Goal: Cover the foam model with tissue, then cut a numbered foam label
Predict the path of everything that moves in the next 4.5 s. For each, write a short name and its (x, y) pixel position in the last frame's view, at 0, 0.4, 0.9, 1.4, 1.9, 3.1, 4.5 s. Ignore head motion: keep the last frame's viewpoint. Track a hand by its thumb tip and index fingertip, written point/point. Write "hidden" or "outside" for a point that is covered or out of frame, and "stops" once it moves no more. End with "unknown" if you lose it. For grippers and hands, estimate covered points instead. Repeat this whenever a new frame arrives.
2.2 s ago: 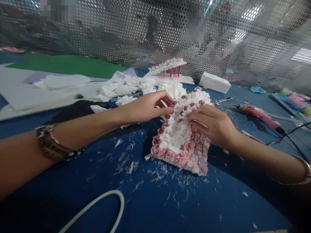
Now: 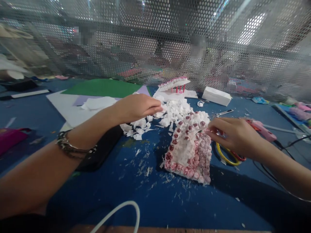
small white tissue piece: hidden (165, 106) (159, 93) (176, 113) hidden hidden hidden
left hand: (163, 111)/(151, 115) (170, 107)/(156, 114) (169, 98)/(161, 96) (181, 116)/(178, 124) (202, 177)/(190, 185) (180, 131)/(187, 128) (180, 132)/(188, 128)
right hand: (207, 132)/(210, 132) (171, 112)/(170, 111) (160, 102)/(166, 105) (180, 116)/(179, 117) (216, 185)/(211, 193) (200, 138)/(191, 136) (199, 137)/(194, 137)

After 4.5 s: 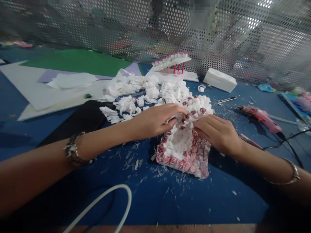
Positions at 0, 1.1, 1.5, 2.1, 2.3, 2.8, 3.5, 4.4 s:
left hand: (176, 120)/(186, 116) (177, 122)/(189, 124) (176, 123)/(186, 124) (176, 123)/(187, 126) (176, 123)/(190, 124) (173, 127)/(185, 125) stops
right hand: (198, 128)/(192, 127) (196, 130)/(195, 132) (196, 126)/(198, 130) (199, 125)/(194, 124) (197, 126)/(193, 123) (197, 125)/(192, 125) (198, 125)/(195, 126) (200, 126)/(193, 122)

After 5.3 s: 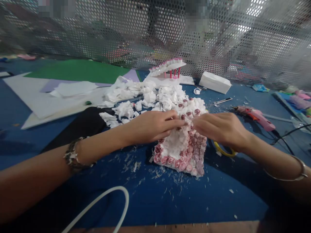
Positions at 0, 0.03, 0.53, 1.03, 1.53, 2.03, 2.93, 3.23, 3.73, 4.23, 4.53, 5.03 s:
foam model covered in white tissue and pink roses: (181, 140) (181, 140) (181, 140) (181, 140) (184, 139) (186, 142) (191, 147) stops
pink hot glue gun: (257, 117) (257, 117) (257, 117) (262, 110) (250, 107) (230, 121) (233, 120) (236, 117) (241, 114) (235, 118) (241, 114) (241, 115)
left hand: (170, 127)/(182, 124) (171, 126)/(183, 123) (173, 115)/(173, 99) (172, 117)/(172, 108) (173, 118)/(170, 122) (175, 123)/(167, 127) (175, 123)/(165, 132) stops
right hand: (199, 124)/(197, 125) (201, 123)/(200, 123) (256, 119)/(266, 120) (266, 116)/(269, 115) (243, 120)/(263, 105) (232, 128)/(246, 112) (238, 128)/(250, 114) (242, 127)/(253, 113) (246, 124)/(259, 109) (243, 125)/(253, 112) (247, 124)/(259, 110) (247, 123)/(259, 109)

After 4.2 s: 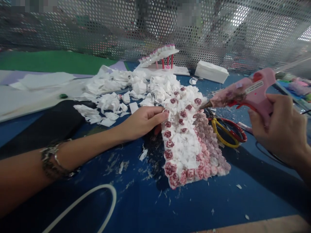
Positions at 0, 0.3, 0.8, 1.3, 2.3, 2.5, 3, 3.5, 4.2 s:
pink hot glue gun: (245, 92) (252, 88) (253, 88) (241, 93) (251, 88) (243, 91) (238, 97) (237, 97) (252, 86)
right hand: (248, 111)/(258, 95) (252, 110)/(265, 93) (252, 109)/(265, 91) (247, 112)/(254, 97) (252, 109)/(263, 92) (248, 112)/(257, 96) (234, 118)/(252, 98) (237, 117)/(249, 97) (250, 108)/(263, 89)

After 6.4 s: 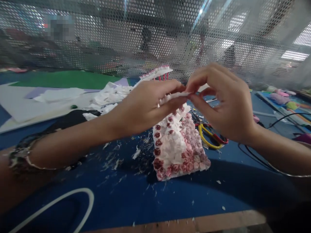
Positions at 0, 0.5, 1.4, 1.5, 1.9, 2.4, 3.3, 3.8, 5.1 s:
crumpled wad of white tissue: (173, 97) (183, 100) (154, 100) (154, 102) (154, 103) (154, 103) (154, 103) (163, 91) hidden
left hand: (187, 99)/(179, 107) (193, 95)/(182, 116) (164, 98)/(160, 111) (165, 102)/(160, 113) (165, 102)/(159, 113) (165, 102)/(158, 112) (166, 102)/(159, 113) (163, 94)/(160, 102) unknown
right hand: (193, 92)/(188, 98) (198, 104)/(192, 111) (187, 121)/(187, 126) (185, 121)/(186, 127) (181, 119)/(184, 124) (183, 118)/(184, 121) (181, 124)/(187, 126) (193, 107)/(190, 111) (190, 114)/(189, 118)

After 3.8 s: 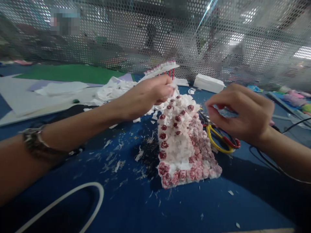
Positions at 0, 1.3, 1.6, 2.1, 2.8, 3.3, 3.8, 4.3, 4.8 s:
crumpled wad of white tissue: (172, 87) hidden (168, 89) (180, 89) (190, 90) (190, 91) (189, 88) (188, 89) (189, 91)
small torn white tissue scrap: hidden (194, 113) (194, 115) (195, 114) (197, 109) (196, 110) (199, 108) stops
right hand: (207, 106)/(202, 110) (203, 114)/(200, 118) (198, 114)/(199, 119) (196, 112)/(200, 114) (198, 113)/(198, 107) (196, 110)/(197, 108) (196, 112)/(200, 102) (200, 107)/(201, 101) (198, 108)/(200, 103)

